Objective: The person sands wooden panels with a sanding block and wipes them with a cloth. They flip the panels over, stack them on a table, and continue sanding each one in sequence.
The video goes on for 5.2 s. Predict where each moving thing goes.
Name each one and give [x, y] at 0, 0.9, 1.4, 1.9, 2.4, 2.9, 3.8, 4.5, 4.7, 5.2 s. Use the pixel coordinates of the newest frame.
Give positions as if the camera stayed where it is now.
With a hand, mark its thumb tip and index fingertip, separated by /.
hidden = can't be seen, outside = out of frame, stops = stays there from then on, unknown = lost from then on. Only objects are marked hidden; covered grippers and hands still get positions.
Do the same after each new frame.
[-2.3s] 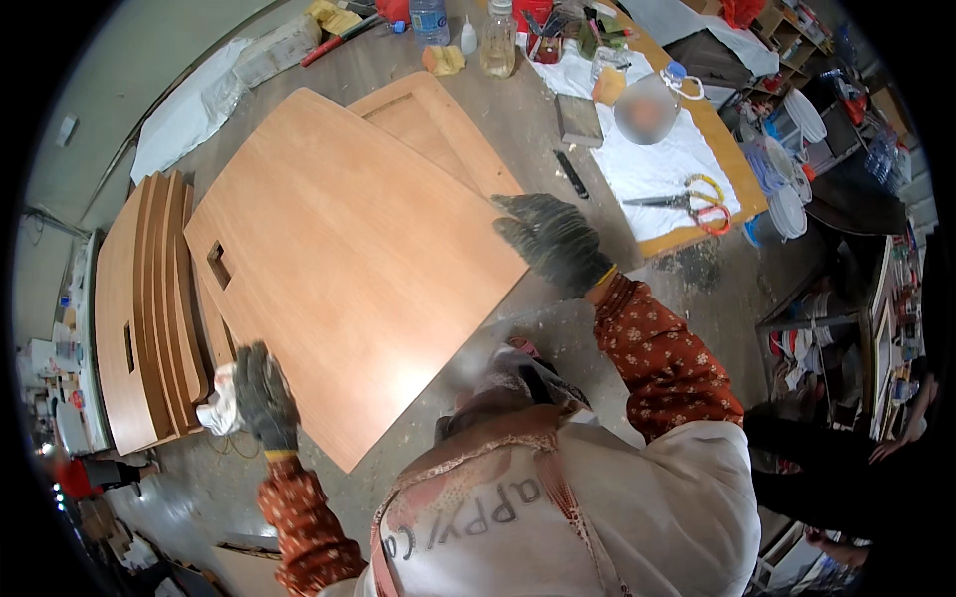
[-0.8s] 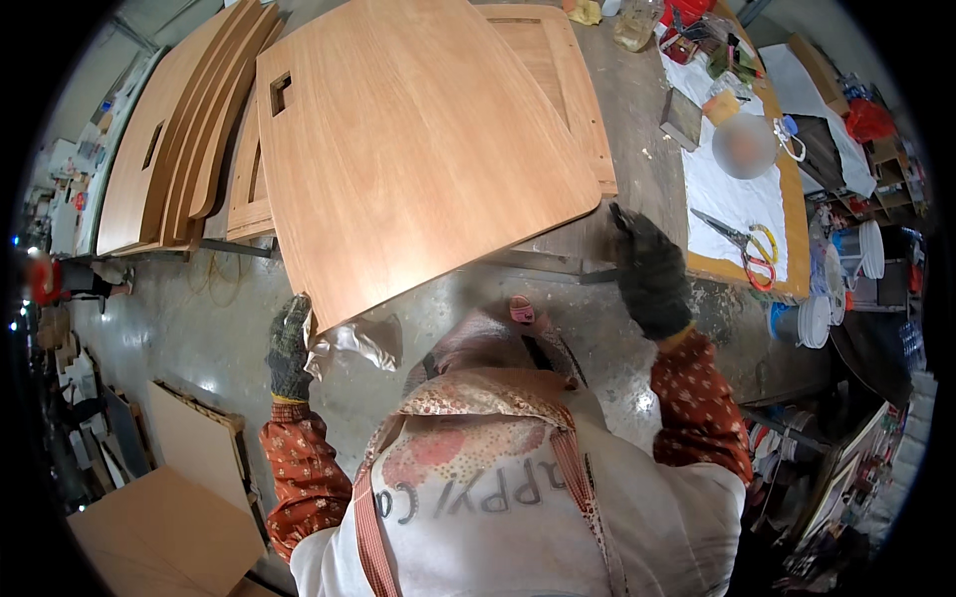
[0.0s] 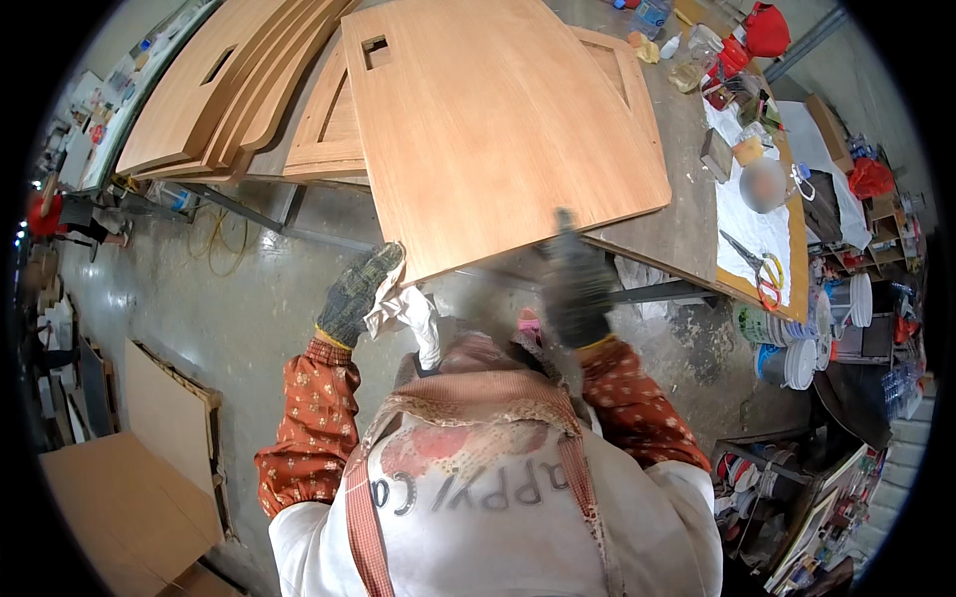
wooden panel with slot handle: [485, 134] [486, 143] [486, 133] [430, 135] [437, 124] [439, 179] [458, 154] [452, 169] [448, 167] [444, 170]
white wiping cloth: [403, 310] [381, 326] [421, 303] [335, 295] [447, 291] [290, 356] [338, 365] [354, 337] stops
black utility knife: [565, 227] [457, 244] [486, 229] [606, 225] [631, 211] [686, 207] [621, 143] [526, 229] [455, 280] [440, 289]
left hand: [390, 292]/[397, 256] [375, 314]/[373, 289] [393, 292]/[391, 269] [343, 281]/[326, 259] [451, 277]/[439, 255] [295, 319]/[281, 312] [347, 335]/[336, 316] [329, 301]/[342, 282] [336, 301]/[341, 275] [350, 304]/[345, 277]
right hand: [541, 250]/[561, 209] [464, 288]/[467, 239] [483, 274]/[482, 229] [594, 251]/[600, 221] [613, 239]/[624, 200] [676, 229]/[674, 208] [617, 168]/[616, 145] [515, 247]/[510, 218] [472, 292]/[468, 261] [443, 318]/[440, 272]

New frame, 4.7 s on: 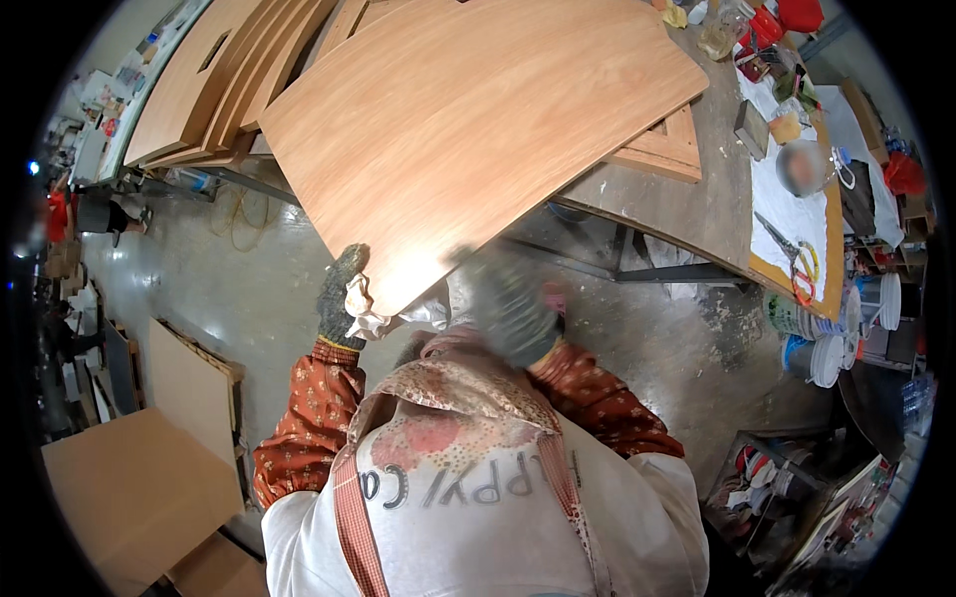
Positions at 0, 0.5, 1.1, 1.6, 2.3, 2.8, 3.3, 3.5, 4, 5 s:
wooden panel with slot handle: [463, 134] [460, 137] [462, 124] [471, 131] [482, 106] [486, 119] [513, 106] [493, 84] [507, 90] [504, 95]
white wiping cloth: [366, 310] [365, 313] [385, 305] [390, 301] [389, 327] [454, 359] [351, 276] [316, 228] [292, 225] [287, 226]
black utility knife: [463, 258] [444, 267] [486, 236] [613, 141] [713, 76] [687, 55] [732, 141] [711, 150] [671, 177] [666, 164]
left hand: [346, 276]/[352, 249] [362, 278]/[358, 250] [373, 270]/[377, 245] [347, 263]/[384, 244] [375, 283]/[369, 271] [442, 312]/[399, 289] [331, 240]/[328, 214] [300, 202]/[288, 182] [285, 151]/[278, 162] [275, 178]/[276, 155]
right hand: [485, 270]/[481, 236] [451, 297]/[446, 250] [454, 285]/[468, 243] [401, 382]/[389, 331] [712, 96]/[713, 89] [695, 60]/[701, 64] [733, 148]/[740, 157] [715, 162]/[721, 169] [654, 195]/[670, 156] [649, 202]/[669, 155]

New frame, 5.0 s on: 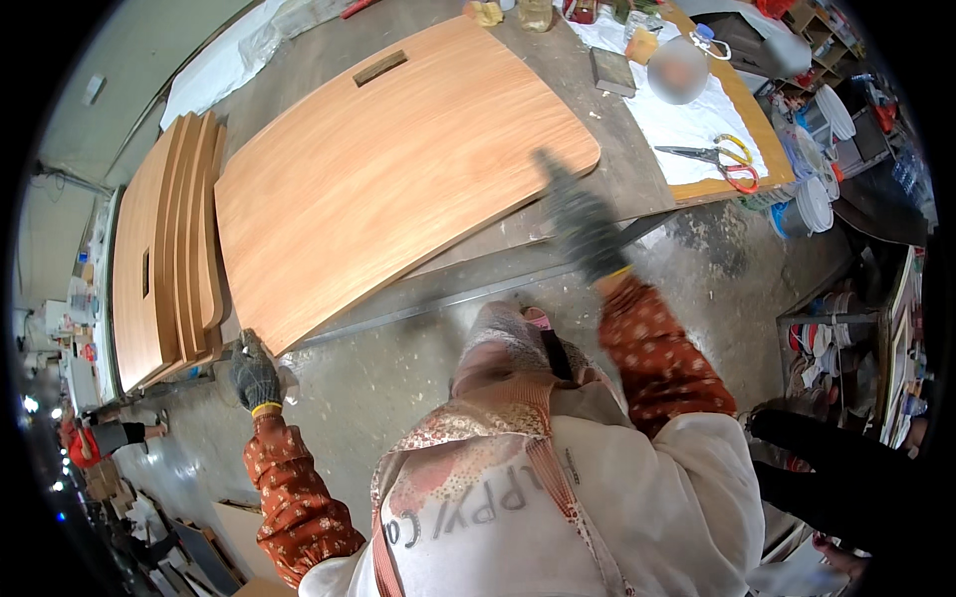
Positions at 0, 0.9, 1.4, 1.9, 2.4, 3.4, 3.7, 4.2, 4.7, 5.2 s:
wooden panel with slot handle: [396, 179] [385, 176] [397, 189] [399, 236] [402, 202] [408, 184] [401, 184] [393, 181] [392, 192] [394, 215]
white wiping cloth: [287, 382] [342, 244] [349, 256] [312, 352] [287, 335] [363, 358] [390, 369] [466, 379] [448, 391] [404, 417]
black utility knife: [550, 166] [592, 158] [592, 87] [447, 44] [504, 41] [503, 273] [527, 226] [529, 195] [478, 286] [558, 117]
left hand: [256, 350]/[246, 331] [466, 233]/[459, 176] [437, 247]/[455, 209] [399, 324]/[390, 271] [356, 292]/[345, 236] [425, 331]/[389, 271] [462, 347]/[425, 294] [452, 340]/[456, 327] [438, 362]/[443, 343] [392, 373]/[388, 356]
right hand: [555, 206]/[547, 156] [599, 188]/[604, 151] [603, 119]/[602, 99] [468, 52]/[469, 50] [519, 51]/[523, 50] [511, 279]/[497, 238] [535, 259]/[514, 218] [550, 223]/[519, 184] [526, 274]/[488, 247] [592, 143]/[585, 125]

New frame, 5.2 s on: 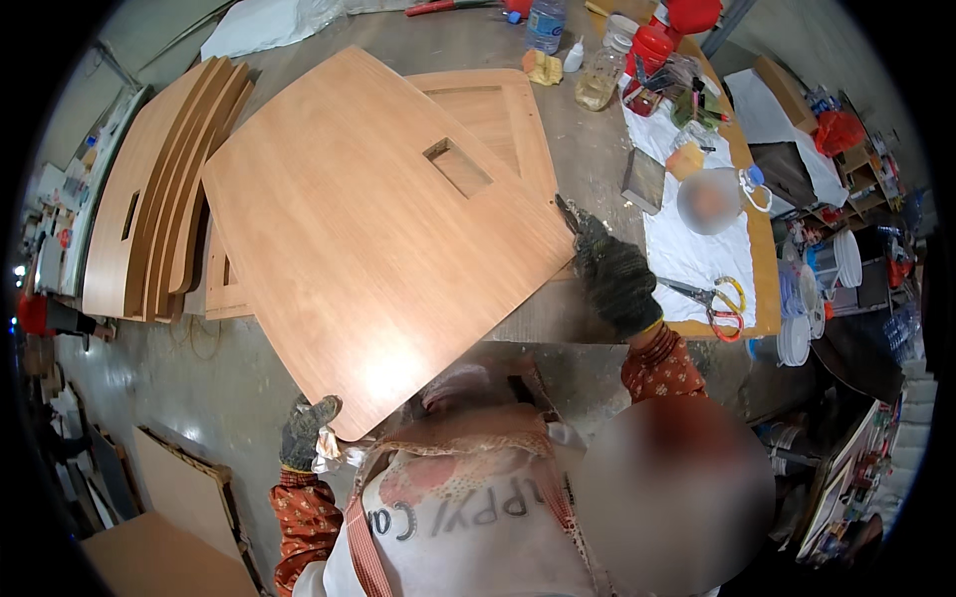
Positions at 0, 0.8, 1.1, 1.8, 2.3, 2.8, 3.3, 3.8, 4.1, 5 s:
wooden panel with slot handle: [381, 239] [386, 229] [402, 209] [400, 189] [400, 189] [400, 189] [400, 189] [422, 205] [420, 235] [404, 209]
white wiping cloth: [332, 448] [359, 453] [371, 449] [402, 437] [385, 368] [398, 348] [283, 288] [254, 252] [208, 266] [314, 341]
black utility knife: [569, 215] [608, 236] stops
yellow-orange sanding sponge: [686, 160] [686, 160] [686, 160] [590, 179] [452, 220] [372, 320] [419, 244] [497, 291] [579, 225] [337, 91]
left hand: [331, 406]/[332, 385] [368, 424]/[362, 398] [403, 385]/[401, 370] [409, 391]/[405, 370] [401, 358]/[347, 282] [366, 357]/[351, 281] [243, 178]/[241, 137] [269, 117]/[258, 111] [248, 176]/[232, 167] [205, 295]/[201, 280]
right hand: [592, 251]/[593, 229] [656, 220]/[661, 214] [688, 220]/[694, 218] [678, 154]/[674, 140] [495, 214]/[466, 177] [389, 261]/[370, 227] [416, 240]/[435, 201] [502, 294]/[538, 266] [594, 229]/[602, 206] [331, 100]/[339, 70]

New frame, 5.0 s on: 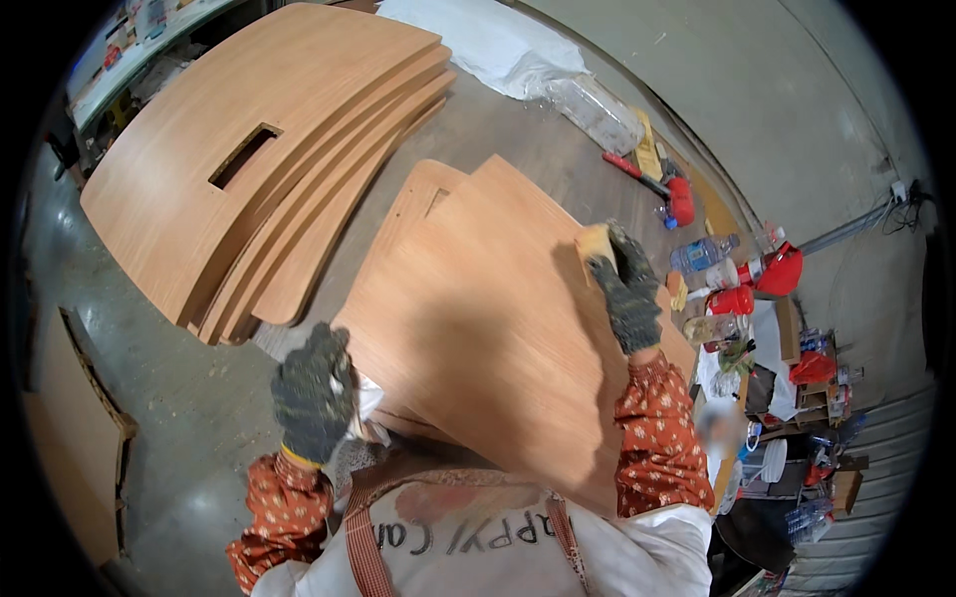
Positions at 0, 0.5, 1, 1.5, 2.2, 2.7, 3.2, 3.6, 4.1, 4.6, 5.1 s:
wooden panel with slot handle: [508, 328] [518, 351] [529, 346] [529, 346] [515, 347] [502, 347] [510, 335] [517, 347] [534, 343] [537, 353] [538, 337]
white wiping cloth: [366, 409] [354, 421] [438, 385] [684, 316] [683, 360] stops
yellow-orange sanding sponge: [596, 249] [560, 197] [697, 457] [676, 450] [675, 423] [686, 417] [633, 511] [623, 523] [619, 527] [622, 527] [610, 527]
left hand: [341, 361]/[343, 339] [356, 393]/[360, 368] [462, 313]/[477, 292] [651, 180]/[681, 158] [640, 358]/[645, 338] [570, 473]/[583, 455] [546, 487]/[544, 471] [555, 478]/[551, 460] [560, 477]/[560, 466] [565, 475]/[560, 466] [553, 468]/[545, 452]
right hand: [596, 261]/[610, 233] [559, 208]/[577, 185] [690, 454]/[703, 450] [676, 456]/[690, 447] [667, 433]/[688, 421] [682, 426]/[698, 414] [632, 522]/[651, 509] [620, 532]/[634, 520] [620, 534]/[621, 529] stops

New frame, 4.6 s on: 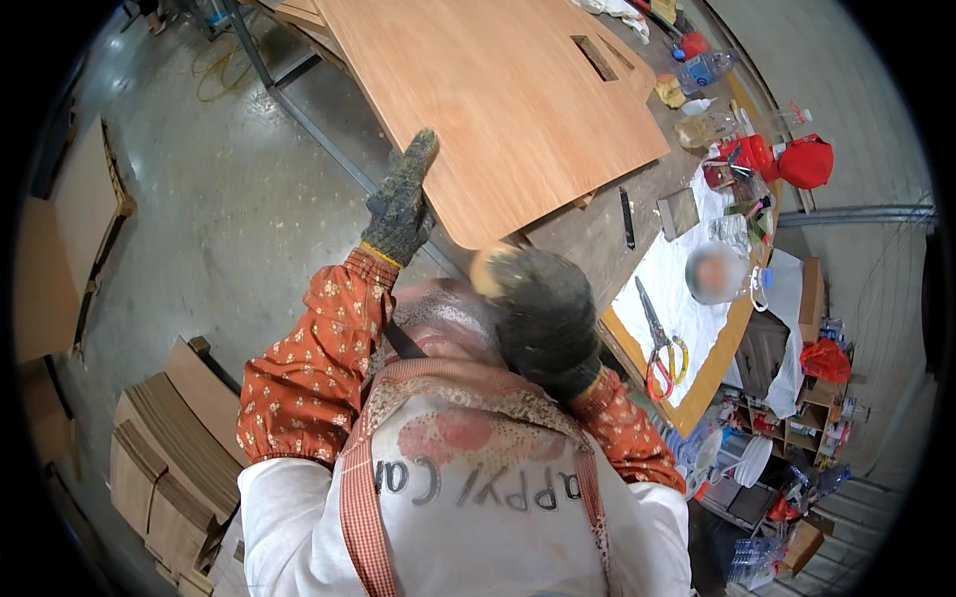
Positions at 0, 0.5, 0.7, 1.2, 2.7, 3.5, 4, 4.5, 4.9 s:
wooden panel with slot handle: [493, 104] [501, 98] [496, 98] [494, 102] [506, 106] [490, 107] [467, 116] [443, 127] [433, 134]
yellow-orange sanding sponge: [493, 269] [468, 251] [503, 260] [540, 275] [470, 269] [561, 220] [549, 225] [543, 232] [623, 232]
left hand: [455, 194]/[437, 141] [445, 184]/[434, 139] [441, 187]/[433, 141] [433, 162]/[431, 135] [451, 193]/[433, 133] [438, 189]/[420, 138] [392, 152]/[392, 143] [334, 159]/[346, 149] [324, 155]/[346, 150]
right hand: [495, 297]/[492, 261] [488, 283]/[478, 260] [509, 295]/[502, 263] [552, 278]/[554, 240] [463, 308]/[460, 290] [540, 269]/[541, 235] [546, 251]/[543, 232] [552, 258]/[545, 230] [618, 253]/[615, 231]

